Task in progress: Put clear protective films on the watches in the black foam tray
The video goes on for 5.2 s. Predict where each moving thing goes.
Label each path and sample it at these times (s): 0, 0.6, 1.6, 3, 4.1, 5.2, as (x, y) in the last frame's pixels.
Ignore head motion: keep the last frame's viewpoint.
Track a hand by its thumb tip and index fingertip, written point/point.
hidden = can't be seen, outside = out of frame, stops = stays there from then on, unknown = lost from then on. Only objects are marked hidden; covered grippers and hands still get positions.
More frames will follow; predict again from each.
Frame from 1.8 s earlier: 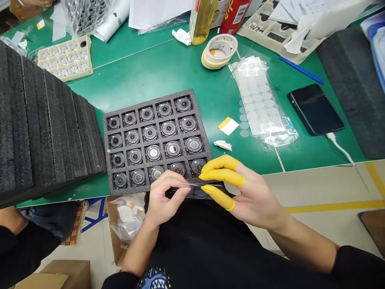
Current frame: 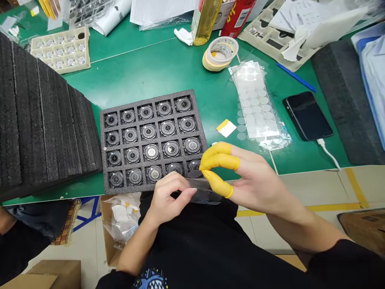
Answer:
clear backing sheet of round films: (202, 190) (197, 190) (198, 189) (198, 190) (197, 189) (171, 187)
round clear protective film: (198, 173) (171, 147) stops
left hand: (195, 189)/(189, 198) (188, 190)/(186, 194) (189, 190)/(186, 193) (189, 190)/(187, 192) (184, 194)/(185, 196) (167, 196)/(169, 189)
right hand: (205, 171)/(204, 177) (176, 145)/(184, 148) (178, 143)/(181, 147) (178, 143)/(181, 147) (212, 193)/(197, 169) (170, 196)/(178, 195)

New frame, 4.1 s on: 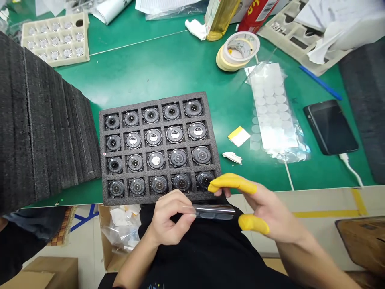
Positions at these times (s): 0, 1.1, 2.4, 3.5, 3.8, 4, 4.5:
clear backing sheet of round films: (211, 212) (181, 207) (184, 211) (180, 208) stops
round clear protective film: hidden hidden (193, 205) (164, 163) (150, 161) stops
left hand: (195, 217)/(196, 218) (177, 223)/(178, 210) (174, 209)/(172, 216) (175, 206)/(173, 206) (176, 208)/(174, 205) stops
right hand: (233, 223)/(212, 187) (180, 219)/(187, 215) (199, 201)/(200, 208) (172, 161)/(173, 166) (160, 157)/(163, 161) stops

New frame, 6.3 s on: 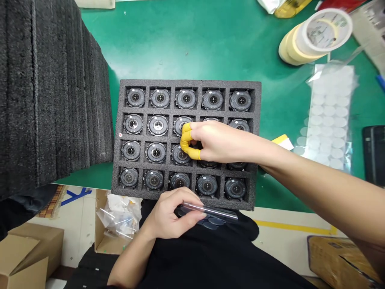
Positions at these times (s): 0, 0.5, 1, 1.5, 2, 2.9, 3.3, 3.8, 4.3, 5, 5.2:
clear backing sheet of round films: (212, 217) (212, 217) (211, 216) (211, 217) (210, 218) (206, 230) (192, 229) (187, 237) (186, 236) (177, 223) (179, 216)
round clear protective film: hidden hidden hidden hidden hidden hidden hidden hidden (190, 245) (171, 179) (159, 155)
left hand: (206, 216)/(202, 211) (206, 216)/(202, 211) (205, 216)/(202, 211) (205, 216)/(202, 210) (205, 217)/(201, 212) (200, 231)/(192, 227) (181, 229)/(185, 233) (174, 230)/(176, 234) (173, 226)/(174, 229) (165, 212)/(169, 209) (168, 209)/(172, 208)
right hand: (190, 149)/(192, 155) (190, 149)/(192, 155) (190, 149)/(192, 155) (188, 149)/(191, 155) (223, 168)/(217, 170) (204, 242)/(209, 235) (201, 225)/(201, 220) (199, 231)/(198, 243) (202, 226)/(198, 243) (186, 174)/(179, 183) (170, 152)/(170, 158)

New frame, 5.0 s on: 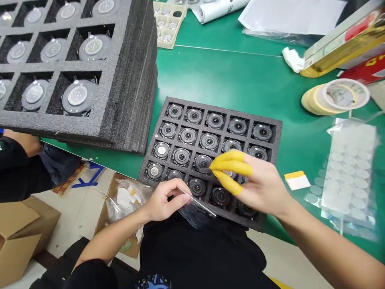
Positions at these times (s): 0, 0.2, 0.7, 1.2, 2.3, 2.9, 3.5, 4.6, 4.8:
clear backing sheet of round films: (197, 211) (199, 207) (199, 200) (200, 199) (201, 199) (200, 200) (200, 200) (215, 215) (214, 208)
round clear protective film: (206, 169) (192, 155) (182, 154) (182, 154) stops
round clear protective film: hidden hidden hidden hidden hidden hidden hidden (205, 202) (205, 191)
left hand: (190, 198)/(189, 200) (192, 198)/(192, 200) (191, 195)/(193, 195) (193, 196)/(194, 195) (194, 197)/(195, 195) (192, 196)/(194, 195) (193, 196)/(192, 196) (207, 215)/(199, 213) (207, 214)/(201, 212)
right hand: (215, 171)/(209, 176) (200, 155)/(199, 160) (187, 153)/(189, 157) (187, 153)/(194, 157) (194, 153)/(194, 158) (191, 153)/(192, 159) (204, 156)/(203, 160) (213, 201)/(217, 211) (216, 194)/(220, 202)

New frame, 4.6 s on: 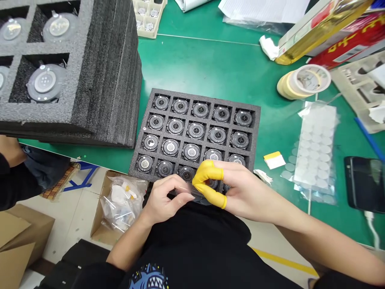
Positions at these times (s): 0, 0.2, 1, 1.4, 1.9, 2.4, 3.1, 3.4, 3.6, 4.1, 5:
clear backing sheet of round films: (202, 197) (200, 191) (188, 181) (187, 179) (187, 178) (187, 178) (187, 178) (186, 178) (187, 178) (187, 178) (214, 194)
round clear protective film: (192, 186) (191, 176) (150, 141) (148, 142) (150, 143) (150, 143) (150, 143) (150, 144) (150, 143) (149, 143) (149, 139)
left hand: (194, 198)/(188, 198) (195, 197)/(189, 196) (181, 180)/(179, 183) (180, 179)/(179, 181) (180, 178)/(178, 180) (181, 178)/(179, 180) (181, 179)/(179, 180) (180, 179)/(179, 180) (181, 179)/(179, 180) (181, 179)/(179, 180) (207, 195)/(203, 199)
right hand: (199, 184)/(202, 193) (201, 177)/(204, 184) (163, 137)/(161, 139) (160, 137)/(157, 140) (160, 137)/(158, 142) (160, 136)/(158, 142) (159, 136)/(157, 142) (159, 136)/(157, 142) (159, 136)/(157, 143) (157, 135)/(159, 140) (213, 200)/(212, 198)

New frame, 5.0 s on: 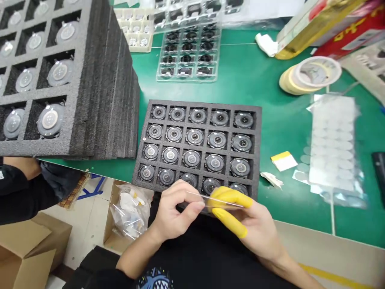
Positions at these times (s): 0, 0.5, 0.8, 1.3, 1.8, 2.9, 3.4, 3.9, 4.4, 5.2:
clear backing sheet of round films: (212, 204) (224, 203) (225, 202) (227, 203) (230, 205) (227, 207) (236, 207) (239, 203) stops
round clear protective film: hidden hidden hidden hidden (242, 197) hidden (253, 132) (251, 133) (252, 135) (248, 136)
left hand: (204, 206)/(202, 209) (224, 202)/(219, 205) (225, 199)/(220, 206) (215, 196)/(211, 204) (218, 197)/(212, 206) (224, 193)/(214, 195) (229, 199)/(228, 196) (232, 201)/(232, 196) stops
right hand: (210, 211)/(211, 208) (227, 208)/(224, 206) (230, 206)/(225, 209) (245, 199)/(247, 202) (248, 198)/(250, 204) unknown

